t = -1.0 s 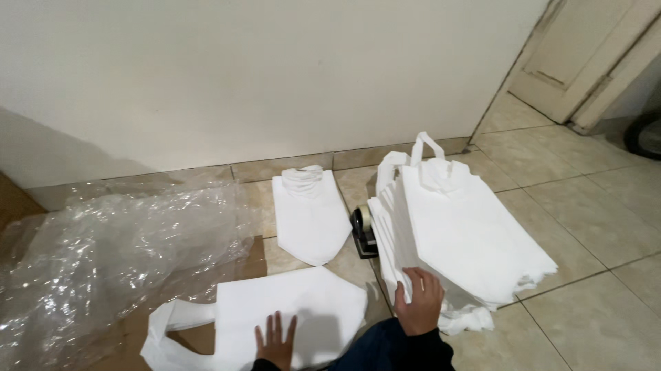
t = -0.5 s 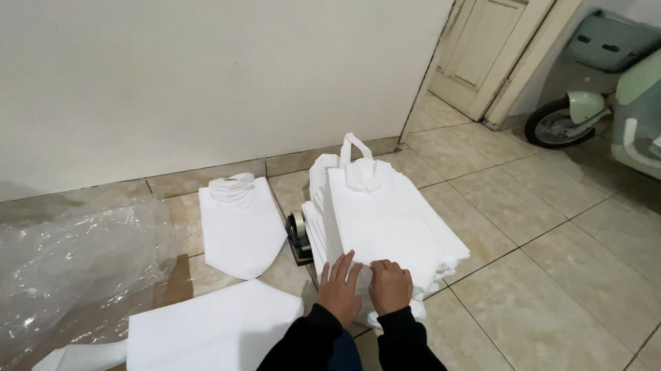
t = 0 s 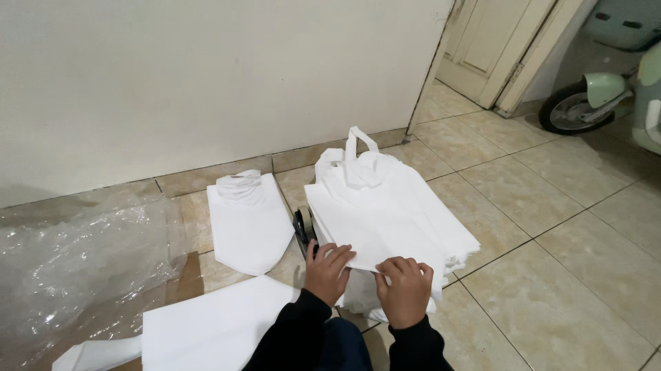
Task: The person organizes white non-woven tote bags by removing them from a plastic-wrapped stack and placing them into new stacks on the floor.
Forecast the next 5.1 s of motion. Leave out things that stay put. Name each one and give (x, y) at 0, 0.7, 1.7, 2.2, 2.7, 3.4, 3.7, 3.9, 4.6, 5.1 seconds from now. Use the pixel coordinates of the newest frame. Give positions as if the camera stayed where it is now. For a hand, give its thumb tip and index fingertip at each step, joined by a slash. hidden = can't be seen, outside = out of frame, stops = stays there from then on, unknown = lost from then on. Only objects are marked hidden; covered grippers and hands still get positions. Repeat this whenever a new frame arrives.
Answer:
white non-woven tote bag: (364, 221) (154, 307) (184, 361) (187, 360) (191, 354) (189, 364) stops
white non-woven tote bag: (432, 221) (432, 221) (432, 221) (432, 221) (432, 221) (432, 221) (432, 221) (432, 221) (320, 288) (217, 294)
left hand: (349, 272)/(355, 261) (120, 351)/(121, 311) outside outside/(98, 367) outside (167, 349)/(172, 343) (294, 307)/(296, 299) (358, 295)/(361, 273) (242, 332)/(244, 321) outside
right hand: (377, 277)/(379, 277) (290, 305)/(279, 313) (288, 314)/(297, 294) (307, 313)/(314, 306) (305, 321)/(317, 307) (306, 301)/(310, 280) (359, 280)/(381, 245) (371, 283)/(377, 254) (337, 330)/(319, 308) (280, 330)/(250, 323)

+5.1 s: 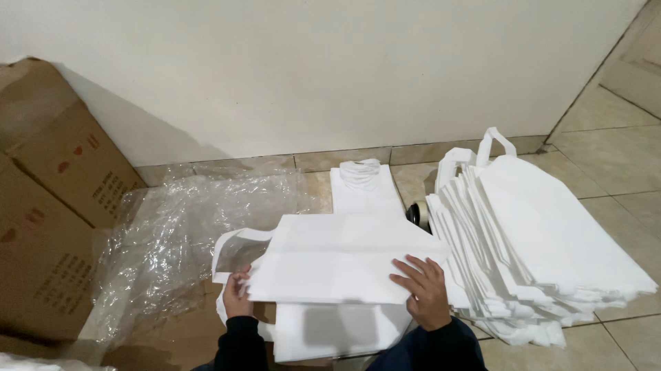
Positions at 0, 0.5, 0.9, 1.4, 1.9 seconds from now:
white non-woven tote bag: (343, 258) (335, 302) (337, 304) (331, 298) (327, 302)
left hand: (254, 291)/(249, 287) (245, 315)/(250, 303) (277, 304)/(284, 300) (382, 343)/(368, 318) (379, 306)/(382, 311)
right hand: (413, 300)/(390, 286) (394, 330)/(390, 321) (405, 311)/(411, 295) (409, 292)/(412, 295) (382, 300)/(384, 299)

